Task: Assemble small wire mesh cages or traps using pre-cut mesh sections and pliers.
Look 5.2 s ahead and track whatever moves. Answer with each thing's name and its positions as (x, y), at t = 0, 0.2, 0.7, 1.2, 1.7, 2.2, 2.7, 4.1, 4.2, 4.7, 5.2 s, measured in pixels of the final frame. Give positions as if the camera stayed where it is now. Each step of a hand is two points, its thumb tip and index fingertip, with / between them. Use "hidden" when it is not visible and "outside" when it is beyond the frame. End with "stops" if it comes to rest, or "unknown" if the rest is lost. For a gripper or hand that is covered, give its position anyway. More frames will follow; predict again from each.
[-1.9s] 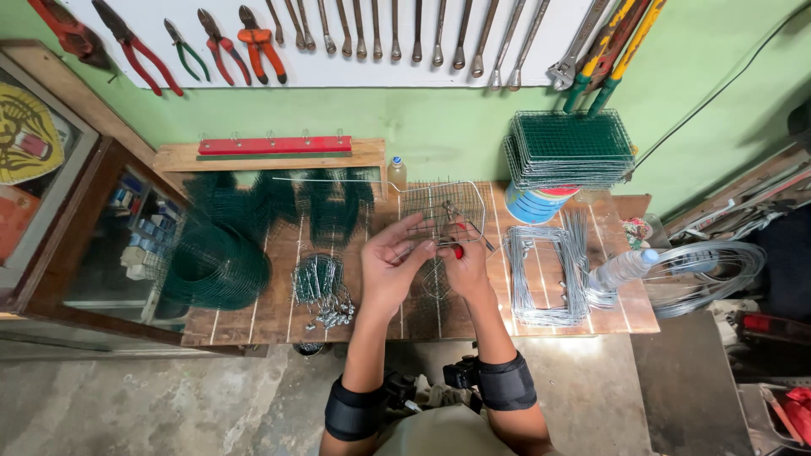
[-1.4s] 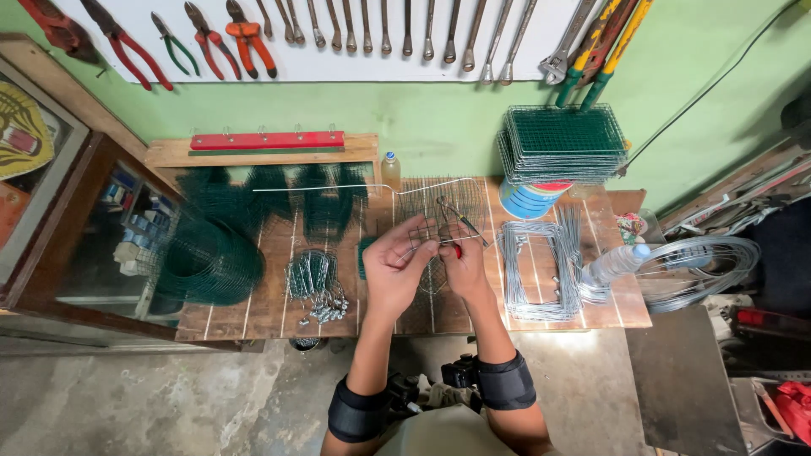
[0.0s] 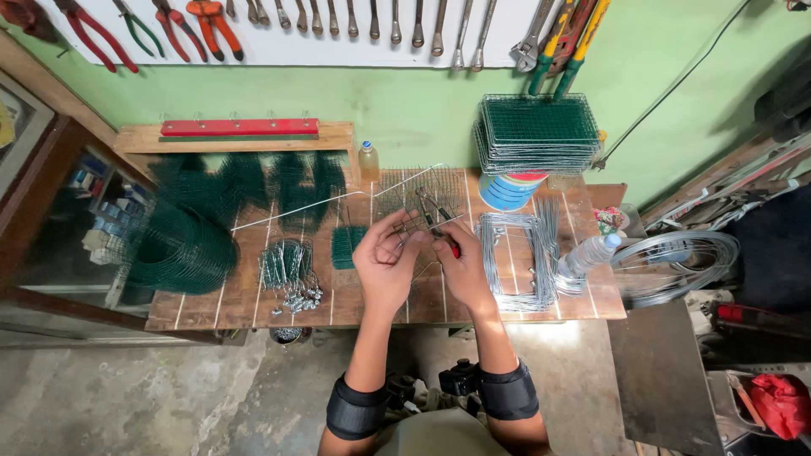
wire mesh cage section: (418, 203) (416, 205) (419, 212) (417, 218) (412, 222) (415, 223) (422, 234) (415, 226) (414, 226) (421, 221) (418, 217)
long bent silver wire: (371, 195) (373, 202) (380, 218) (381, 228) (388, 256) (373, 207) (396, 216) (377, 207) (376, 208) (386, 199) (394, 195)
small red-handled pliers: (452, 246) (446, 245) hidden hidden hidden (449, 264) (460, 262) (449, 265) (449, 264) (477, 256) (476, 244)
left hand: (419, 239)/(404, 212) (417, 242)/(406, 218) (420, 252)/(413, 237) (416, 256)/(410, 243) (401, 262)/(404, 259) (412, 260)/(397, 225) (418, 272)/(414, 235) (419, 268)/(412, 237) (417, 266)/(410, 235) (425, 270)/(419, 223) (416, 262)/(414, 227)
right hand: (432, 243)/(436, 236) (434, 244)/(432, 245) (432, 252)/(428, 263) (430, 253)/(419, 258) (423, 257)/(415, 283) (429, 263)/(431, 248) (434, 277)/(442, 250) (428, 269)/(434, 259) (428, 267)/(435, 255) (455, 248)/(452, 249) (457, 236)/(454, 241)

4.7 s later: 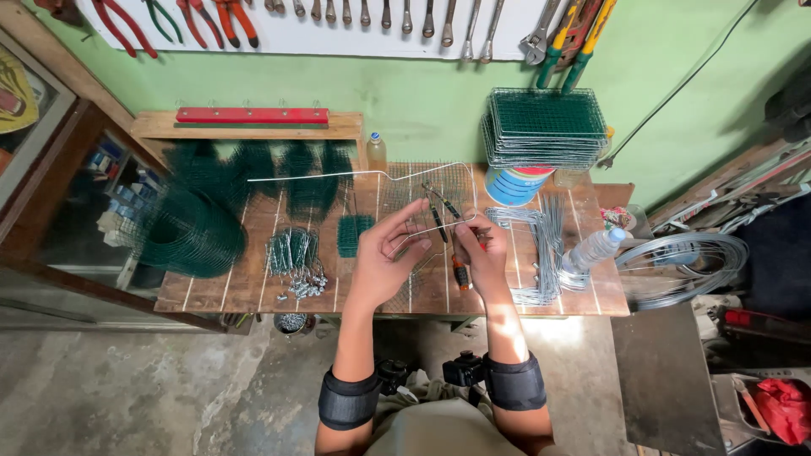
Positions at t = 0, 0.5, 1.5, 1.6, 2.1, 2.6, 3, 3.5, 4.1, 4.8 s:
wire mesh cage section: (424, 200) (421, 196) (423, 198) (423, 198) (421, 200) (421, 195) (418, 193) (411, 189) (399, 175) (385, 168)
long bent silver wire: (390, 177) (398, 174) (396, 177) (395, 177) (387, 181) (399, 161) (392, 160) (374, 156) (367, 141) (350, 130)
small red-handled pliers: (479, 237) (478, 225) (471, 231) (471, 231) (465, 234) (466, 235) (458, 234) (442, 225) (427, 212) (412, 199)
left hand: (427, 247)/(423, 200) (419, 240)/(418, 204) (413, 228)/(412, 208) (411, 232)/(412, 208) (402, 232)/(404, 211) (411, 238)/(401, 203) (412, 235)/(408, 206) (393, 215)/(390, 204) (382, 202)/(378, 193) (374, 197)/(371, 179)
right hand: (458, 229)/(455, 230) (460, 217)/(456, 222) (451, 223)/(450, 228) (451, 222)/(449, 227) (445, 225)/(440, 228) (452, 221)/(446, 224) (448, 218)/(444, 223) (426, 212)/(422, 214) (414, 200)/(414, 205) (398, 190)/(396, 197)

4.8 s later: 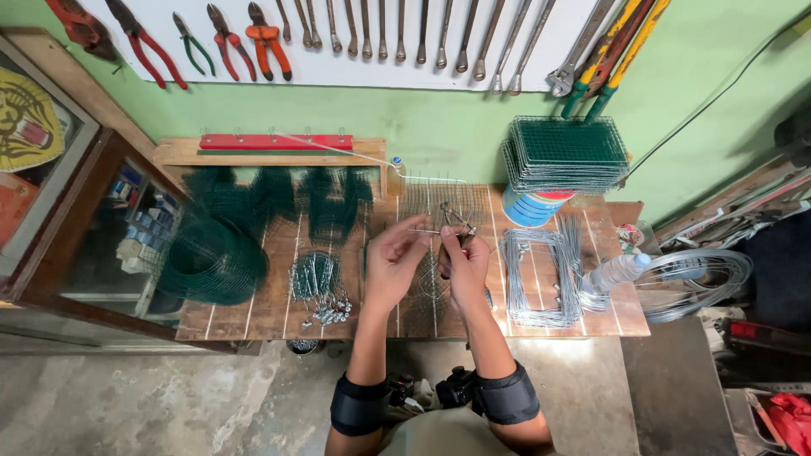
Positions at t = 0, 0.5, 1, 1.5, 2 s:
wire mesh cage section: (433, 210) (423, 206) (403, 207) (395, 217) (391, 224)
long bent silver wire: (399, 174) (381, 167) (365, 164) (358, 180) (355, 193)
small red-handled pliers: (460, 241) (443, 236) (424, 240) (422, 251) (423, 255)
left hand: (422, 238)/(419, 220) (412, 237)/(406, 206) (391, 225)/(384, 205) (385, 239)/(381, 214) (388, 242)/(381, 222)
right hand: (446, 232)/(443, 238) (433, 224)/(429, 231) (405, 229)/(406, 237) (403, 241)/(404, 250) (404, 243)/(420, 264)

